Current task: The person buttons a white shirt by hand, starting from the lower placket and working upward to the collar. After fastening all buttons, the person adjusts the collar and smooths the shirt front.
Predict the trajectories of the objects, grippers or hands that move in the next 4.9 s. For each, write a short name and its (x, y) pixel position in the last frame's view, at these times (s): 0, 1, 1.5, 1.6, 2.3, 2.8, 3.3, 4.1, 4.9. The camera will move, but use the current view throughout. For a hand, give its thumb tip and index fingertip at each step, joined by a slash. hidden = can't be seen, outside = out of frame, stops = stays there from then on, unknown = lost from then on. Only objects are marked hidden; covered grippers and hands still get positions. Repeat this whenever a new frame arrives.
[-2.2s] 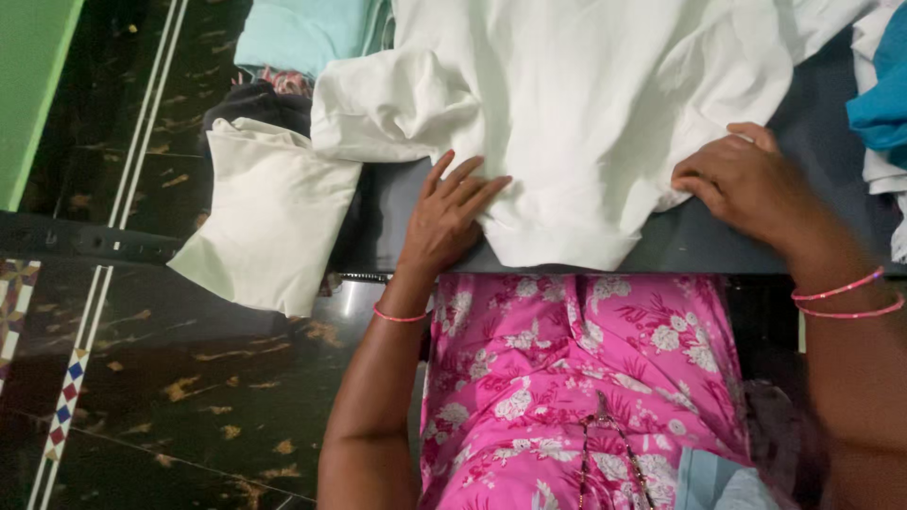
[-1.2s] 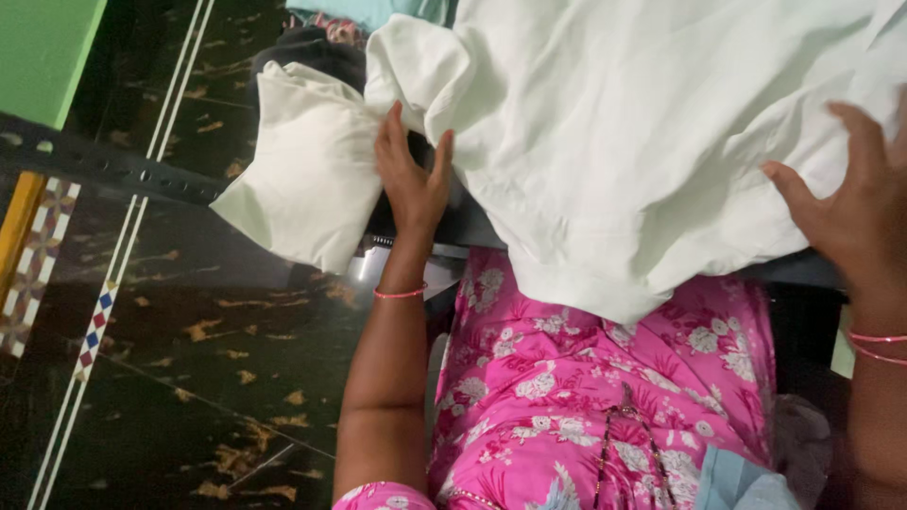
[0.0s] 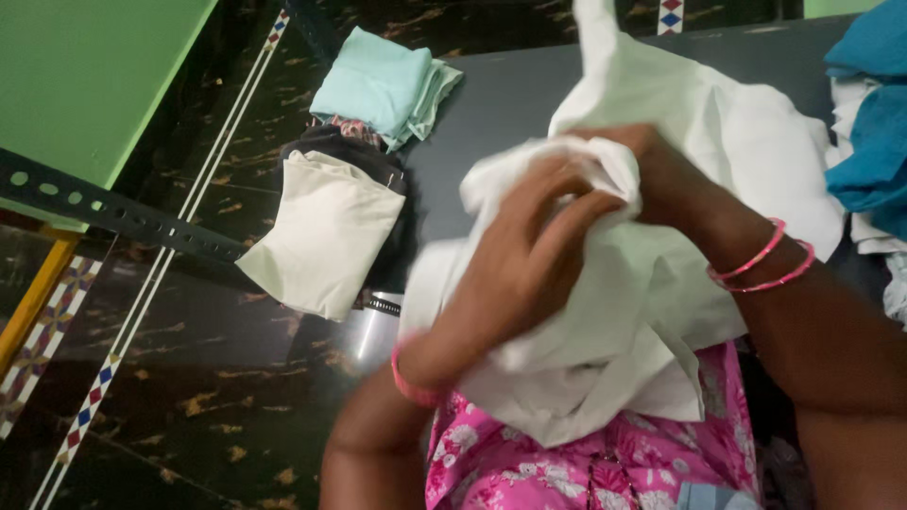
white collared shirt: (631, 262) (593, 121) (653, 129) (656, 157) (643, 186) (636, 194) (635, 193) (629, 192) (619, 192)
left hand: (588, 270)/(595, 220) outside (488, 234)/(475, 200) (485, 236)/(451, 202) (438, 229)/(424, 199) (588, 302)/(599, 266) (583, 222)/(585, 208) (595, 263)/(593, 253) (594, 291)/(598, 257)
right hand: (591, 187)/(588, 104) (789, 7)/outside (687, 225)/(701, 181) (709, 231)/(728, 192) (740, 280)/(734, 261) (647, 312)/(640, 284) (644, 283)/(644, 269) (607, 294)/(605, 281) (808, 308)/(817, 246)

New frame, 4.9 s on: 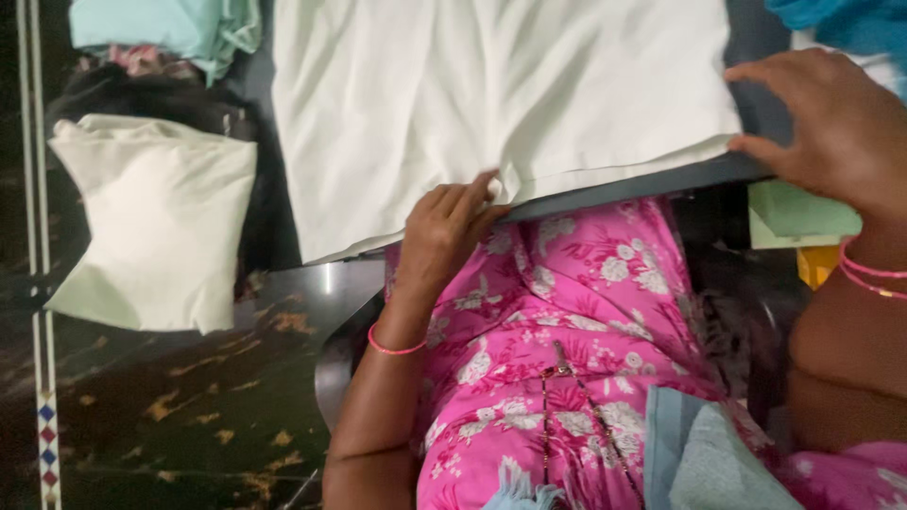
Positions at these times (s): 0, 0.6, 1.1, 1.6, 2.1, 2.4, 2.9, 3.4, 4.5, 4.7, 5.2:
white collared shirt: (496, 78) (508, 65) (533, 52) (529, 56) (532, 59) (532, 61) (534, 62) (528, 64) (525, 64) (524, 66) (520, 41)
left hand: (503, 208)/(493, 170) (502, 208)/(498, 196) (488, 225)/(495, 205) (480, 200)/(473, 191) (500, 206)/(504, 162) (528, 214)/(519, 169) (510, 200)/(516, 162) (497, 204)/(510, 188) (496, 212)/(498, 197) (494, 213)/(506, 193) (489, 220)/(511, 189)
right hand: (733, 149)/(732, 72) (756, 125)/(768, 74) (799, 149)/(811, 119) (796, 126)/(799, 96) (790, 128)/(792, 98) (801, 124)/(805, 111) (798, 117)/(808, 96) (792, 121)/(801, 90) (792, 147)/(796, 124) (787, 147)/(792, 122) (781, 142)/(784, 124)

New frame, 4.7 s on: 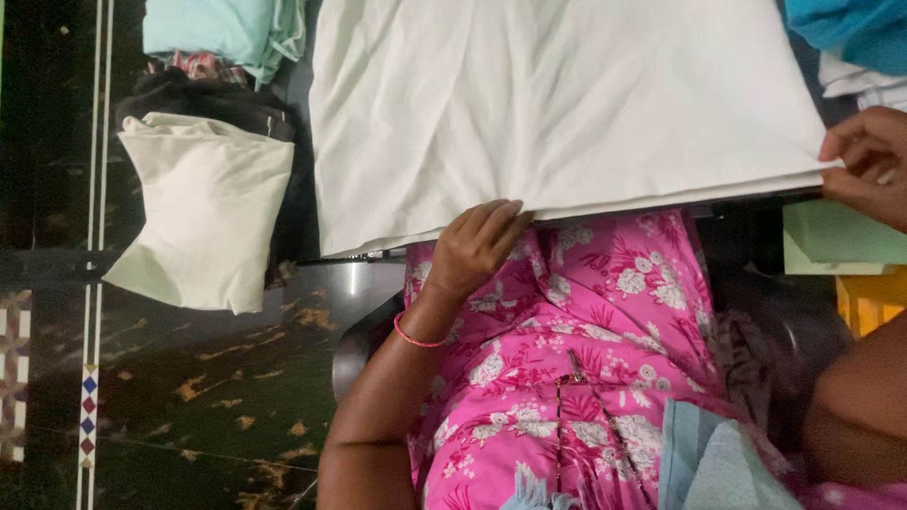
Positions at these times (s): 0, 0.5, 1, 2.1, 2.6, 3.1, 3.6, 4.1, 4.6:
white collared shirt: (556, 85) (553, 60) (551, 76) (530, 35) (527, 30) (522, 29) (524, 45) (520, 60) (500, 93)
left hand: (516, 226)/(529, 207) (510, 233)/(534, 204) (512, 232)/(524, 214) (509, 228)/(517, 202) (515, 231)/(518, 207) (516, 234)/(514, 213) (525, 236)/(530, 205) (401, 240)/(413, 201) (369, 268)/(331, 233)
right hand: (823, 178)/(830, 153) (817, 173)/(821, 155) (813, 176)/(822, 171) (545, 221)/(537, 205) (538, 218)/(534, 201) (537, 238)/(527, 213) (555, 230)/(553, 214) (572, 243)/(567, 227) (572, 249)/(570, 232)

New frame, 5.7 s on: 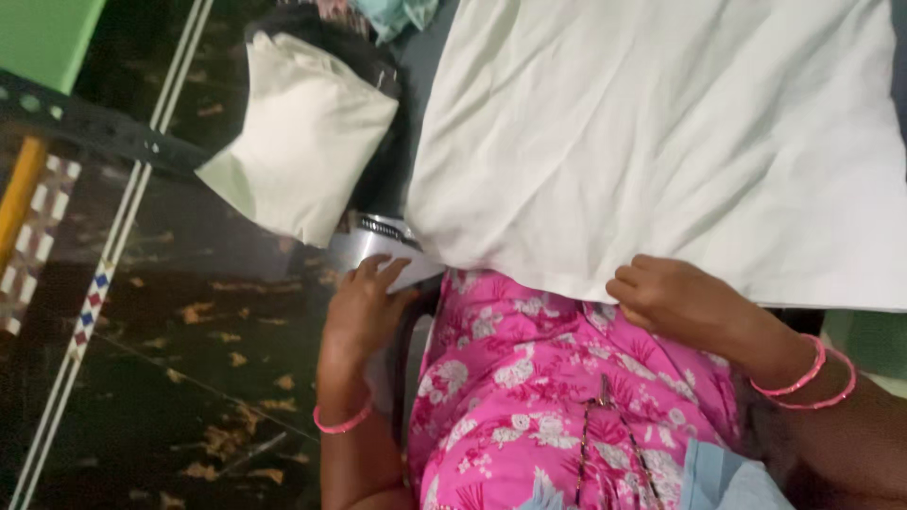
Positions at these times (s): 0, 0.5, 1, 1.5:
white collared shirt: (659, 120) (659, 107) (658, 126) (666, 150)
left hand: (414, 291)/(410, 254) (595, 234)/(588, 175) (517, 207)/(484, 162) (528, 219)/(497, 167)
right hand: (626, 309)/(627, 301) (614, 336)/(610, 323) (612, 344)/(607, 336) (607, 360)/(601, 352)

